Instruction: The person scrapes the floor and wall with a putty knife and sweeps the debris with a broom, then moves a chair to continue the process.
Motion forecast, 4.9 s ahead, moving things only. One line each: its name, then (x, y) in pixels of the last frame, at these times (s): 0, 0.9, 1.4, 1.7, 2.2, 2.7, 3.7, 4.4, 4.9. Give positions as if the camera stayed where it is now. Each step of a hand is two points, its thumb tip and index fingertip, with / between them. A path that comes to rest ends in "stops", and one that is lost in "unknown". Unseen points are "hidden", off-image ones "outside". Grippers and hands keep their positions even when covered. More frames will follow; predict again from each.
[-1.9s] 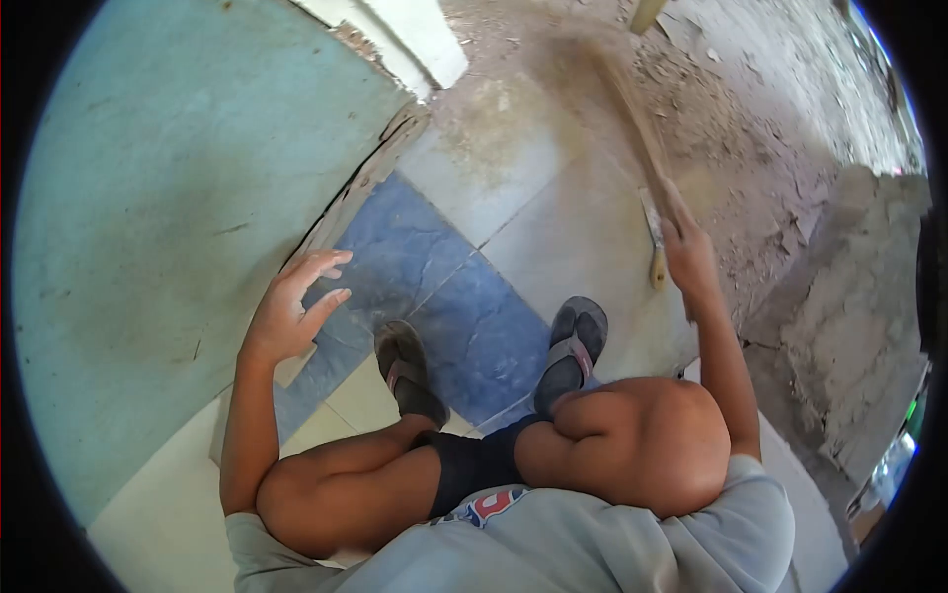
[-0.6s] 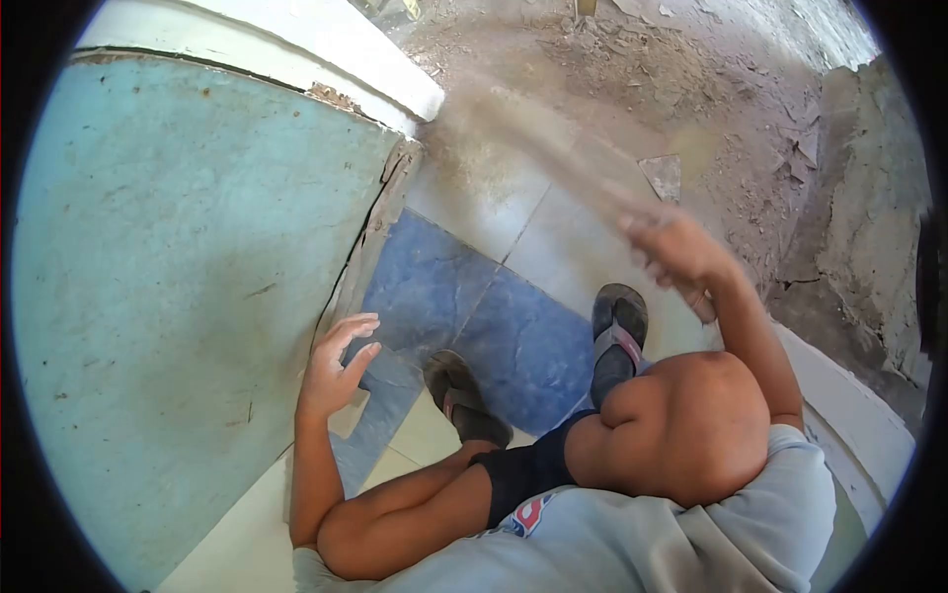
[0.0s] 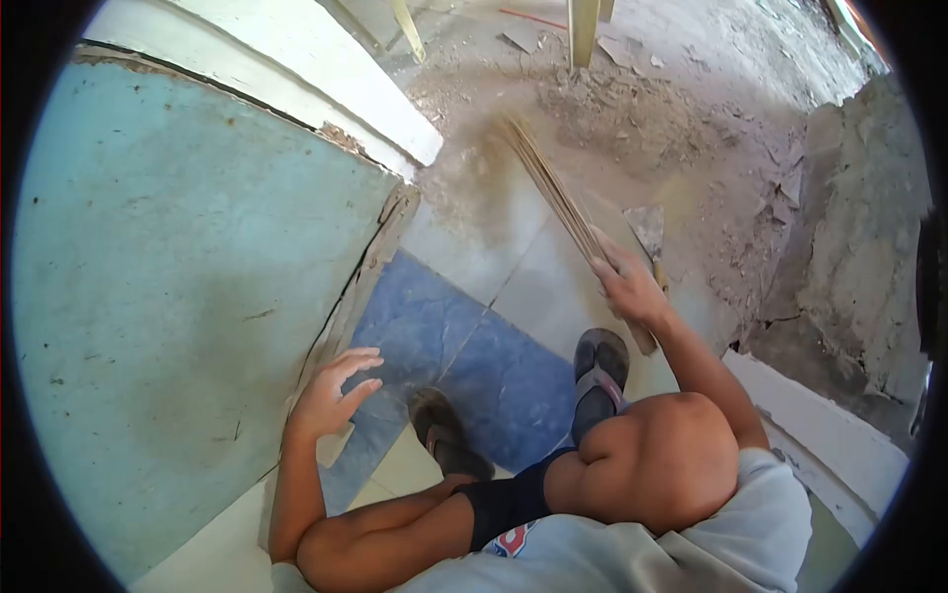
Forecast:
stick hand broom: (573, 222) (461, 429) (532, 307) (478, 429) (559, 391) (594, 492) (622, 452) (589, 467) (667, 492)
putty knife with wooden handle: (649, 240) (649, 240) (649, 240) (649, 240) (649, 240) (649, 240) (533, 275) (435, 405) (466, 396)
left hand: (374, 383)/(377, 364) (321, 466)/(318, 462) (315, 461)/(316, 461) (318, 443)/(317, 439) (340, 457)/(338, 457) (637, 317)/(646, 287) (521, 297)/(527, 268) (433, 426)/(418, 392) (462, 418)/(449, 382)
right hand: (593, 270)/(587, 243) (502, 407)/(509, 400) (567, 358)/(574, 340) (546, 470)/(517, 452) (606, 437)/(589, 417) (632, 541)/(631, 524) (567, 476)/(603, 465) (572, 502)/(594, 478) (637, 505)/(657, 499)

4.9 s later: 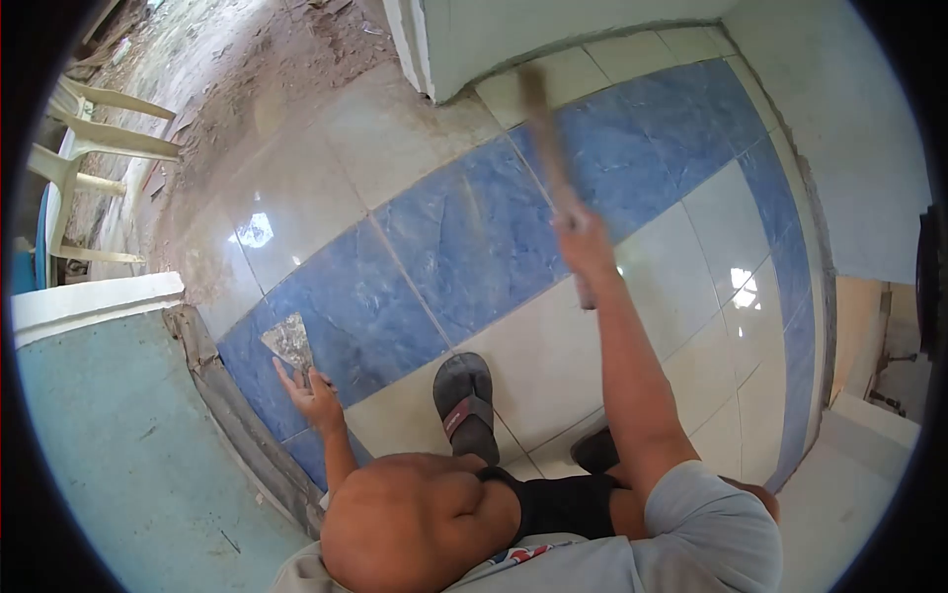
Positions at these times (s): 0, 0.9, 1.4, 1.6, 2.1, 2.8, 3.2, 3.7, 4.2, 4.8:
stick hand broom: (555, 175) (514, 191) (477, 228) (555, 203) (607, 271) (418, 258) (268, 313) (305, 312) (215, 202) (286, 289)
putty knife with wooden handle: (293, 353) (303, 349) (304, 346) (299, 345) (295, 347) (376, 305) (360, 329) (602, 215) (816, 232) (866, 337)
left hand: (311, 369)/(275, 359) (321, 370)/(288, 352) (319, 372)/(289, 350) (314, 369)/(284, 348) (310, 368)/(283, 348) (386, 339)/(386, 316) (363, 380)/(369, 374) (283, 411)/(262, 357) (199, 221)/(199, 214) (225, 304)/(237, 288)
right hand: (558, 221)/(567, 191) (521, 238)/(533, 203) (495, 287)/(500, 247) (543, 245)/(566, 210) (572, 325)/(583, 312) (427, 330)/(448, 290) (406, 338)/(410, 317) (600, 214)/(599, 228) (820, 247)/(808, 247) (870, 341)/(856, 339)

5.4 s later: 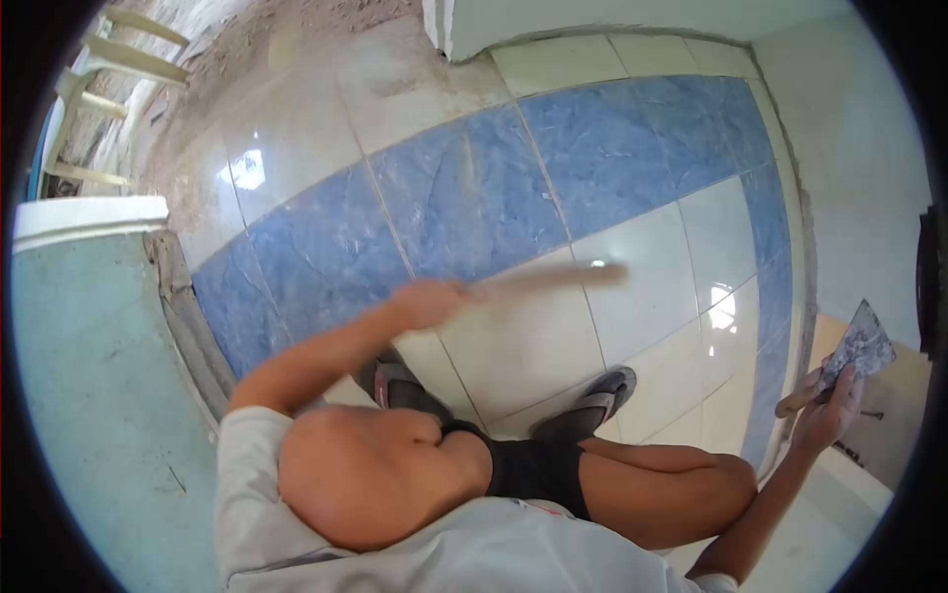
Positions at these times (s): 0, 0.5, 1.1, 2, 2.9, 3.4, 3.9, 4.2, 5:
stick hand broom: (504, 285) (242, 70) (200, 82) (177, 179) (163, 192) (273, 206) (241, 137) (236, 78) outside
putty knife with wooden handle: (846, 359) (838, 366) (837, 358) (837, 351) (179, 251) (190, 310) (73, 380) hidden hidden
left hand: (461, 308)/(474, 290) (216, 130)/(229, 96) (202, 96)/(208, 82) (188, 197)/(166, 175) (167, 240)/(194, 199) (190, 301)/(217, 305) (83, 357)/(82, 351) unknown
right hand: (849, 369)/(835, 367) (850, 373)/(838, 371) (850, 351)/(832, 363) (842, 364)/(841, 345) (204, 218)/(220, 159) (326, 150)/(299, 140) (293, 83)/(267, 93) (289, 53)/(272, 46) outside

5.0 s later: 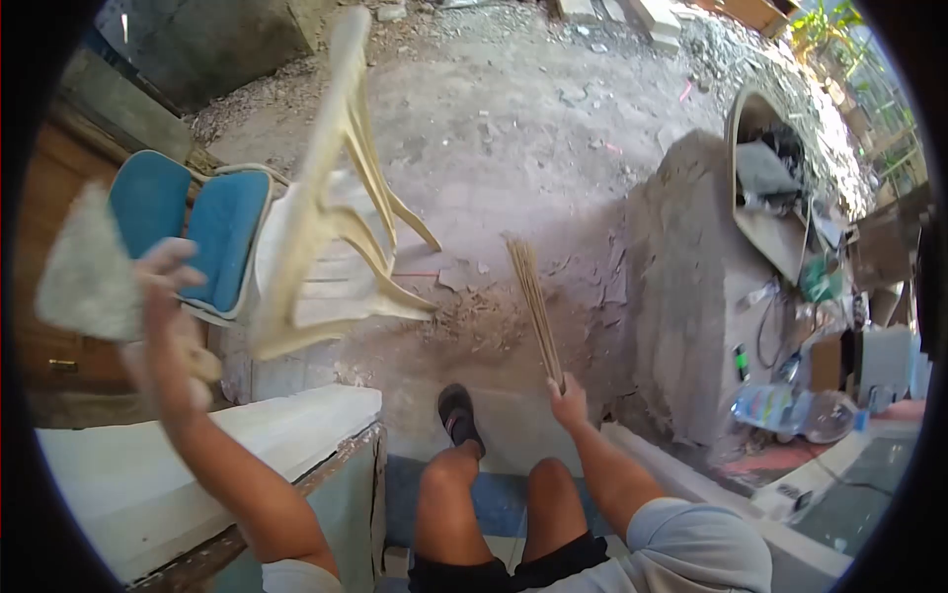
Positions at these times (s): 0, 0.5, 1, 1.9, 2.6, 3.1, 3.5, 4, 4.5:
stick hand broom: (541, 326) (608, 333) (641, 236) (596, 15) (445, 11) (377, 53) (318, 124) (222, 277) (263, 397)
putty knife with wooden handle: (116, 289) (344, 136) outside outside outside (255, 176) (442, 314) (450, 392) (549, 136)
white plastic chair: (329, 245) (329, 245) (365, 191) (304, 35) (281, 66) stops
left hand: (154, 278)/(164, 245) (355, 186)/(321, 186) outside/(294, 1) outside outside (248, 158)/(269, 173) (426, 288)/(466, 297) (435, 361)/(465, 343) (522, 142)/(523, 116)
right hand: (550, 380)/(559, 376) (634, 439)/(641, 444) (693, 328)/(701, 337) (554, 38)/(572, 56) outside (416, 9)/(417, 17) (348, 69)/(329, 93) (242, 209)/(231, 235) (264, 365)/(267, 370)

